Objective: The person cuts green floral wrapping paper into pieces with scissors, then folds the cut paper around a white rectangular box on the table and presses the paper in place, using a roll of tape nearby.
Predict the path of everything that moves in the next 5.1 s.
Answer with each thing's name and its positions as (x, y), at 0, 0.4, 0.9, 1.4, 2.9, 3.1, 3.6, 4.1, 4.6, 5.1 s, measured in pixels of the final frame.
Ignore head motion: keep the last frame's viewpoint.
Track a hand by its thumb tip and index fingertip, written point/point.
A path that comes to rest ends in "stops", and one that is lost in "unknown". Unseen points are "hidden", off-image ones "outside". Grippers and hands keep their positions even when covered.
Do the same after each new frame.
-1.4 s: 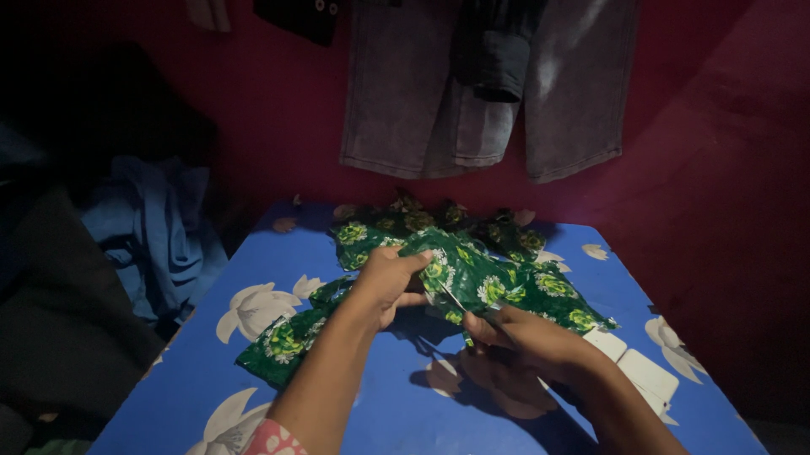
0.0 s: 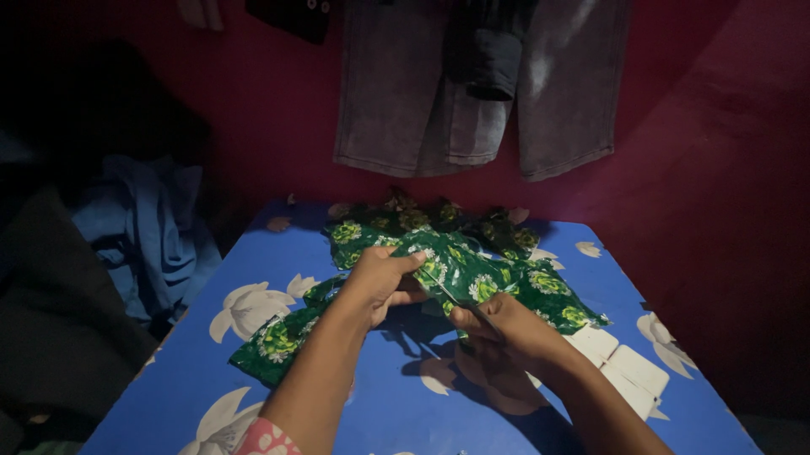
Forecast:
left hand: (424, 254)/(424, 258) (425, 254)/(424, 256) (419, 255)/(420, 258) (420, 255)/(417, 253) (426, 252)/(431, 255) (430, 266)/(435, 260) (435, 282)/(438, 276) (435, 281)/(446, 234) (441, 291)/(451, 262) (445, 293)/(457, 264)

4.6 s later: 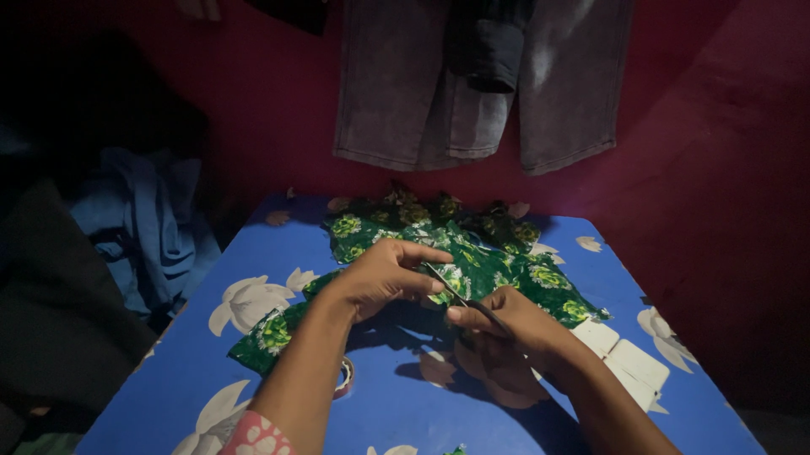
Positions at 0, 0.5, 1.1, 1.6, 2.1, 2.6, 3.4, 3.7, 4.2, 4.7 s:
black-handled scissors: (466, 302) (465, 298) (484, 273) (488, 304) (579, 244) (615, 237) (537, 253) (540, 253) (547, 254) (566, 245)
green floral wrapping sheet with white back: (544, 287) (544, 287) (544, 287) (544, 287) (544, 287) (536, 288) (434, 236) (421, 259) (429, 269) (444, 317)
trimmed green floral wrapping paper piece: (458, 268) (460, 269) (444, 256) (400, 201) (454, 235) stops
left hand: (438, 287)/(449, 259) (443, 289)/(455, 261) (431, 286)/(445, 255) (382, 232)/(355, 194) (430, 289)/(437, 249) (481, 309)/(483, 304) (351, 213)/(341, 218) (354, 220)/(342, 219) (367, 221)/(359, 222) (407, 244)/(405, 243)
right hand: (453, 314)/(487, 335) (462, 310)/(496, 331) (474, 283)/(492, 314) (481, 317)/(481, 309) (557, 232)/(560, 245) (589, 221)/(573, 245) (534, 238)/(506, 282) (553, 236)/(504, 280) (527, 241)/(514, 274) (539, 243)/(524, 257)

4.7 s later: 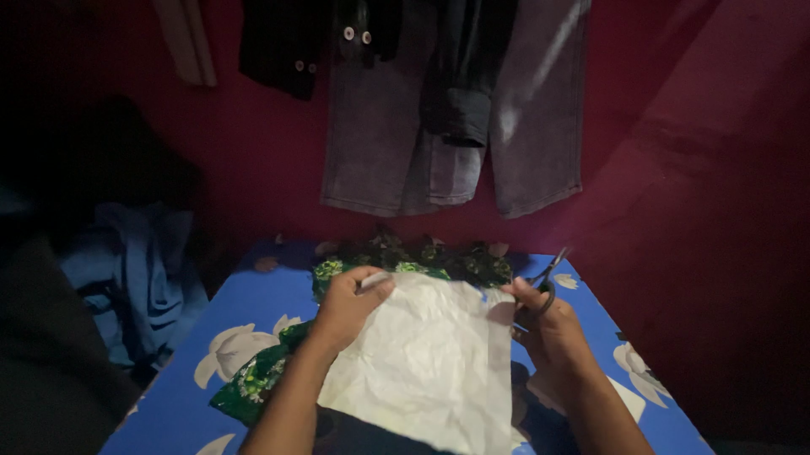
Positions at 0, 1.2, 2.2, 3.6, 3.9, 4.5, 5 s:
black-handled scissors: (544, 281) (530, 291) (449, 361) (454, 355) (478, 343) (494, 315) (495, 320)
green floral wrapping sheet with white back: (428, 360) (393, 350) (371, 305) (368, 302) (367, 302) (362, 301) (461, 328)
left hand: (393, 284)/(392, 283) (443, 394)/(443, 389) (394, 334)/(403, 326) (392, 335)/(402, 327) (386, 331)/(395, 324) (379, 326)/(391, 315) (444, 364)/(455, 351)
right hand: (519, 280)/(506, 294) (491, 288)/(488, 301) (460, 341)/(461, 379) (450, 346)/(482, 387) (459, 329)/(482, 356) (518, 304)/(517, 311) (570, 414)/(569, 333)

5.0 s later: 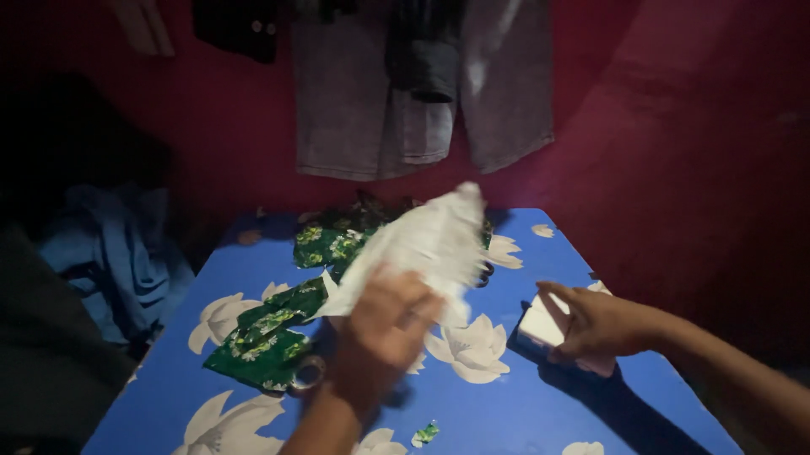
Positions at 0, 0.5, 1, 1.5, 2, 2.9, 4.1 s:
white rectangular box: (567, 329) (514, 295) (469, 332) (442, 309) (472, 291) (447, 292) (456, 293)
green floral wrapping sheet with white back: (418, 259) (470, 351) (458, 351) (447, 323) (466, 320) (447, 318) (461, 318)
left hand: (426, 314)/(435, 300) (526, 421)/(526, 410) (505, 397)/(510, 388) (487, 356)/(492, 331) (482, 321)/(477, 299) (424, 325)/(408, 316) (470, 347)/(471, 306)
right hand: (548, 353)/(547, 281) (508, 329)/(488, 247) (479, 359)/(447, 276) (466, 328)/(435, 278) (487, 310)/(466, 287) (484, 312)/(479, 311) (485, 299)/(476, 282)

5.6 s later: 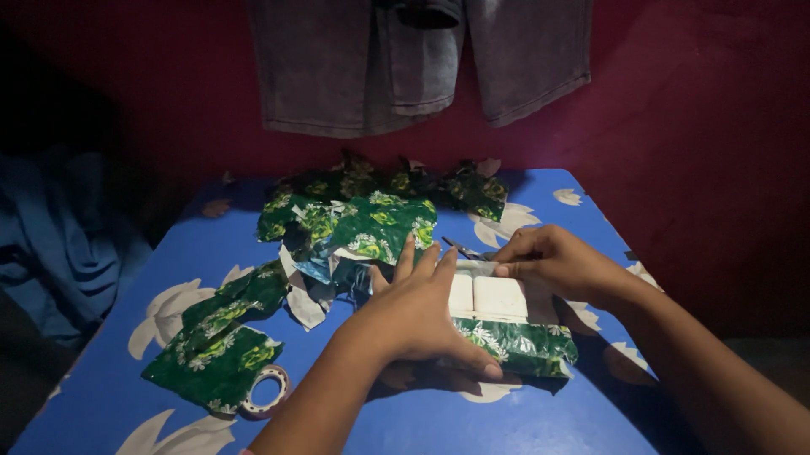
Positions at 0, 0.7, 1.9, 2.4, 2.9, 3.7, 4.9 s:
white rectangular box: (476, 303) (476, 303) (476, 303) (476, 303) (476, 303) (476, 303) (480, 339)
green floral wrapping sheet with white back: (487, 329) (489, 330) (487, 326) (486, 326) (486, 326) (474, 334) (470, 330)
left hand: (485, 383)/(447, 250) (489, 374)/(450, 244) (486, 368)/(441, 254) (488, 370)/(443, 256) (486, 370)/(448, 247) (458, 270)/(452, 254) (417, 304)/(448, 275)
right hand: (499, 271)/(491, 272) (506, 275)/(491, 281) (488, 268)/(484, 267) (492, 270)/(487, 270) (492, 270)/(487, 270) (489, 302)/(470, 267) (515, 391)/(467, 295)

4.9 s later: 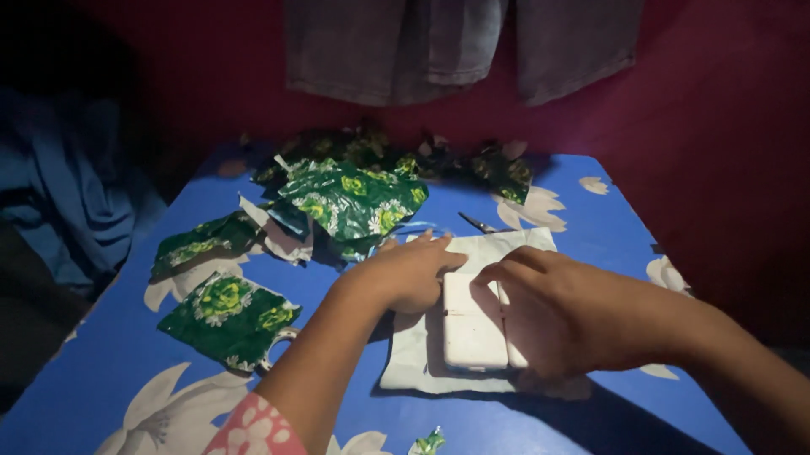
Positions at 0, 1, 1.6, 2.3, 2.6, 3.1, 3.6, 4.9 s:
white rectangular box: (499, 321) (491, 332) (490, 331) (488, 333) (490, 345) stops
left hand: (429, 283)/(462, 257) (447, 276)/(453, 256) (460, 252)/(452, 233) (440, 280)/(460, 269) (441, 318)/(454, 306) (466, 370)/(445, 326) (463, 383)/(438, 339) (456, 387)/(448, 331)
right hand: (528, 376)/(483, 277) (513, 405)/(483, 283) (518, 397)/(481, 297) (475, 380)/(493, 336) (489, 370)/(494, 336) (514, 373)/(509, 332) (527, 391)/(507, 329) (574, 336)/(553, 327)

